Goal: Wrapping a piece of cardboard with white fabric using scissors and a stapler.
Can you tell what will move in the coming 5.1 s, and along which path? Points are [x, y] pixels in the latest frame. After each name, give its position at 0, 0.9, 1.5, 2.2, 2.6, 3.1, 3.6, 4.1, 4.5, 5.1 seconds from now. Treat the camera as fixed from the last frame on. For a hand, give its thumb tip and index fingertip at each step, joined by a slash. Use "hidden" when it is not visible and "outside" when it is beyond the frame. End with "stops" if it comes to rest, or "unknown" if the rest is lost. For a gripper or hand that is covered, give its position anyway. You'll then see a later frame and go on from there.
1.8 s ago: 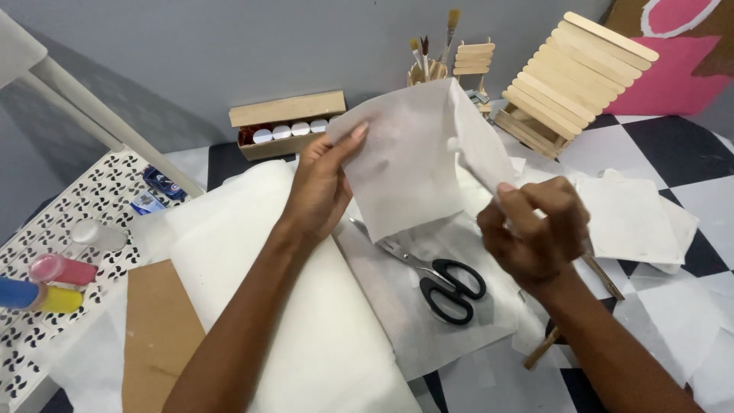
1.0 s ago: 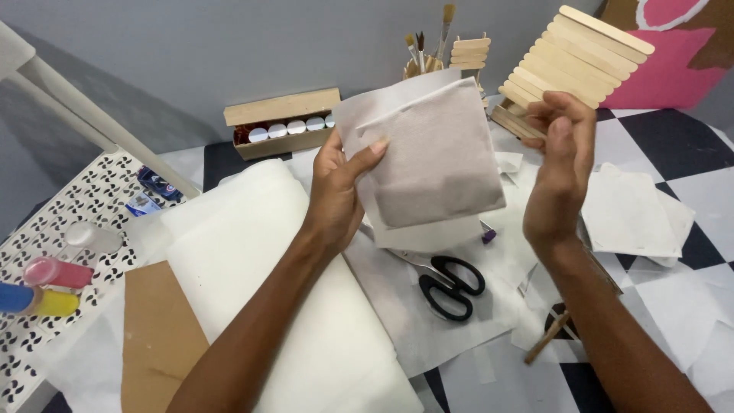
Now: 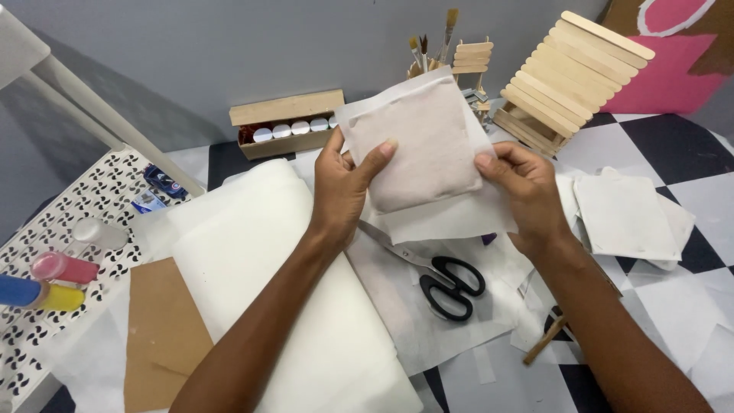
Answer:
fabric-covered cardboard square: [415, 147] [459, 125] [445, 147] [453, 148] [451, 149] [442, 174] [441, 175] [452, 182] [458, 194] [466, 204]
small white fabric piece: [442, 216] [459, 114] [442, 135] [450, 136] [449, 137] [445, 156] [437, 164] [450, 179] [459, 192] [467, 202]
left hand: [397, 141]/[373, 117] [394, 143]/[406, 121] [413, 156]/[420, 146] [410, 154]/[426, 160] [408, 152]/[424, 158] [414, 167]/[411, 185] [415, 170]/[431, 162] [419, 177]/[431, 174] [425, 180]/[437, 160] [429, 179]/[429, 166]
right hand: [483, 155]/[476, 155] [401, 211]/[411, 172] [481, 160]/[514, 117] [491, 156]/[507, 130] [503, 151]/[504, 136] [470, 141]/[465, 143] [475, 133]/[459, 134] [486, 135]/[460, 132] [495, 154]/[472, 143] [488, 164]/[458, 142]

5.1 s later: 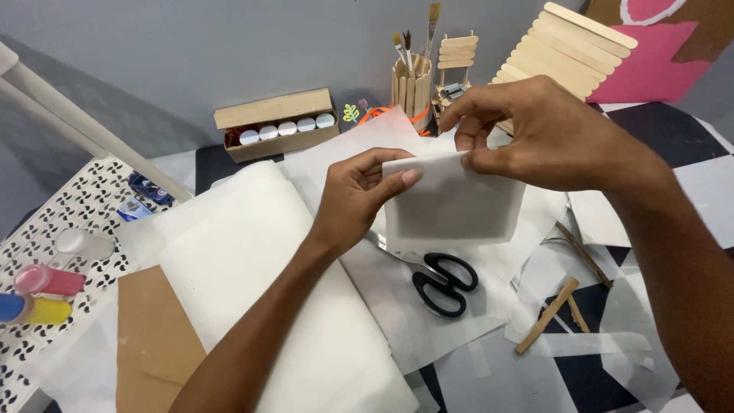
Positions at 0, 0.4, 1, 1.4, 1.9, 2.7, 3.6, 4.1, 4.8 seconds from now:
fabric-covered cardboard square: [454, 200] [454, 204] [450, 201] [451, 203] [435, 145] [363, 94] [351, 116] [347, 128] [284, 276]
small white fabric piece: [454, 197] [449, 202] [446, 199] [446, 201] [423, 142] [532, 166] [574, 198] stops
black-handled scissors: [423, 267] [423, 267] [423, 267] [423, 267] [423, 267] [423, 267] [423, 267] [423, 267] [510, 267]
left hand: [415, 176]/[416, 163] [414, 176]/[413, 166] [411, 174]/[410, 162] [412, 175]/[410, 164] [370, 139]/[365, 128] [301, 114]/[284, 98] [289, 132]/[281, 118] [293, 132]/[288, 122] [262, 210]/[294, 198]
right hand: [475, 159]/[444, 138] [464, 164]/[457, 151] [466, 159]/[463, 150] [468, 160]/[461, 151] [462, 144]/[466, 64] [590, 126]/[588, 125] [471, 253]/[464, 231] [473, 260]/[481, 222] [528, 291]/[505, 240]

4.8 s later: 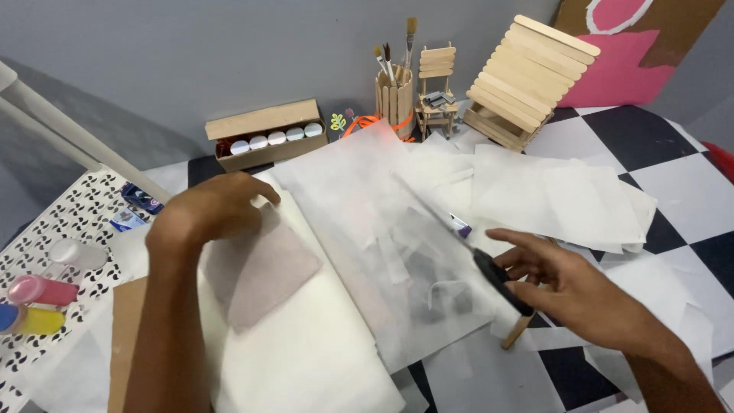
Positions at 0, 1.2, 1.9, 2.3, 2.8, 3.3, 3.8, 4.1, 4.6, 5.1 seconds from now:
fabric-covered cardboard square: [264, 266] [220, 278] stops
black-handled scissors: [476, 255] [553, 230] [594, 179] [615, 187] [619, 185] [624, 234] [576, 326] [548, 373] [501, 381] [478, 381]
bolt of white fabric with loose end: [327, 281] [355, 276] [372, 230] [361, 248] [360, 274] [366, 264] stops
left hand: [250, 215]/[281, 203] [440, 160]/[430, 171] [400, 294]/[364, 293] [364, 334]/[357, 309] [383, 257]/[389, 231] [513, 195]/[528, 179] [495, 108]/[470, 108] [494, 106]/[473, 108] [495, 109]/[464, 105] [495, 112]/[465, 110]
right hand: [506, 283]/[484, 236] [497, 263]/[524, 210] [514, 214]/[557, 179] [540, 214]/[584, 177] [548, 215]/[598, 171] [545, 274]/[590, 218] [548, 396]/[549, 302] outside/[533, 371] outside/[477, 376] outside/[469, 385]

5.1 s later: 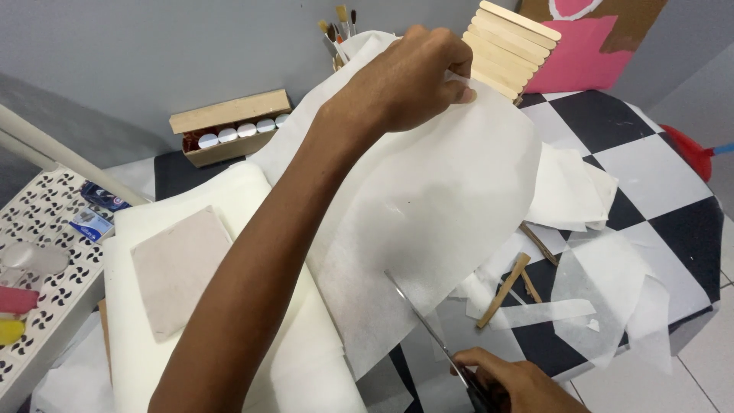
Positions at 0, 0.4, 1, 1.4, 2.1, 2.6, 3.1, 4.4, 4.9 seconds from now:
black-handled scissors: [452, 358] [442, 345] [431, 325] [419, 309] [412, 298] [412, 292] [408, 289] [432, 309] [647, 129]
left hand: [464, 96]/[434, 93] [466, 102]/[437, 101] [459, 101]/[428, 96] [460, 100]/[428, 96] [462, 103]/[431, 94] [460, 104]/[432, 96] [463, 110]/[434, 102] [447, 86]/[405, 106] [454, 123]/[449, 131]
right hand: outside/[449, 366] [442, 408]/[436, 351] [432, 389]/[429, 344] [415, 370]/[416, 321] [403, 341]/[422, 337] [395, 325]/[436, 337] [386, 311]/[425, 293] [435, 342]/[428, 328] [608, 171]/[602, 128]

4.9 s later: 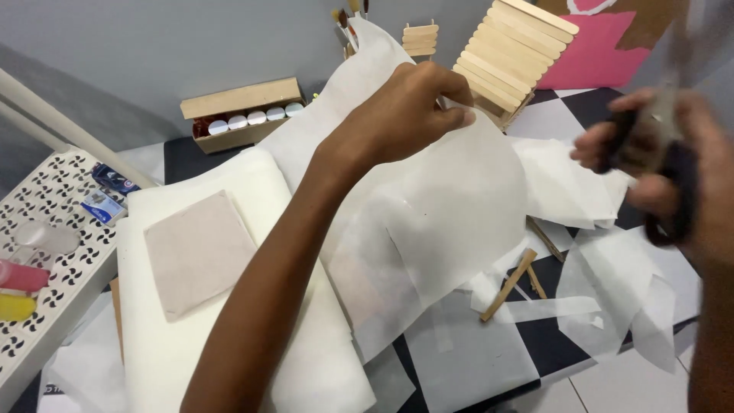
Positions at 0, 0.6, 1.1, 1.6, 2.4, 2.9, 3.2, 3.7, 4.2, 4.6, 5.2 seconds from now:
black-handled scissors: [663, 126] [533, 104] [534, 100] [572, 147] [553, 169] [527, 176] [506, 180] [500, 181] [522, 163] [554, 142] [556, 140]
bolt of white fabric with loose end: [344, 241] [335, 216] [328, 221] [321, 232] [316, 232] [316, 229] [315, 229] [317, 228] [320, 224] [327, 219] [390, 258]
left hand: [469, 114]/[463, 122] [465, 133]/[429, 163] [401, 207]/[396, 225] [393, 257]/[372, 216] [392, 274]/[352, 201] [391, 270]/[348, 198] [389, 272]/[348, 198] [384, 275]/[354, 202] [387, 266]/[357, 207] [402, 252]/[365, 212] [371, 168]/[401, 155]
right hand: [622, 168]/[617, 124] [508, 141]/[516, 110] [505, 138]/[507, 108] [591, 177]/[545, 171] [566, 187]/[545, 192] [543, 190]/[519, 198] [525, 197]/[502, 200] [516, 199]/[494, 201] [545, 186]/[524, 187] [577, 165]/[551, 169] [571, 172]/[548, 162]

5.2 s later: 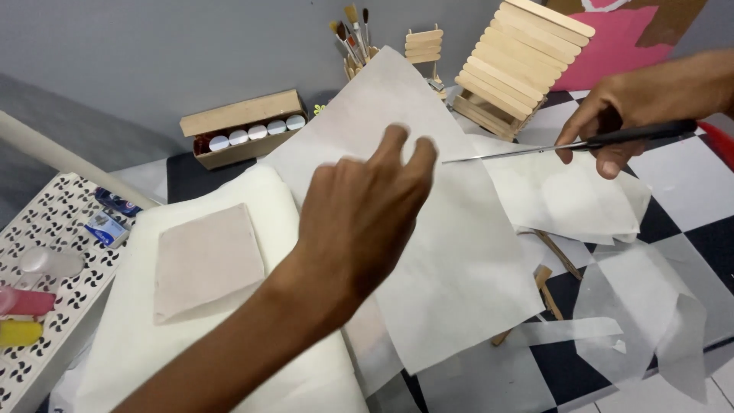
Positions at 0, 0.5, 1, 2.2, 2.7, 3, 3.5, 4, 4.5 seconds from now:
black-handled scissors: [576, 145] [583, 140] [578, 123] [544, 121] [516, 134] [503, 141] [485, 152] [471, 161] [464, 164]
bolt of white fabric with loose end: [396, 281] [359, 249] [364, 250] [361, 250] [359, 253] stops
left hand: [375, 184]/[406, 170] [447, 133]/[474, 122] [417, 112]/[452, 126] [434, 120]/[464, 131] [448, 123]/[469, 131] [458, 123]/[466, 133] [470, 122]/[477, 134] [466, 127]/[471, 134] [477, 129]/[485, 128]
right hand: [592, 180]/[566, 168] [602, 183]/[576, 162] [595, 162]/[569, 125] [561, 164]/[553, 128] [533, 173]/[513, 110] [522, 179]/[510, 129] [506, 188]/[494, 141] [490, 188]/[472, 160] [484, 190]/[458, 151]

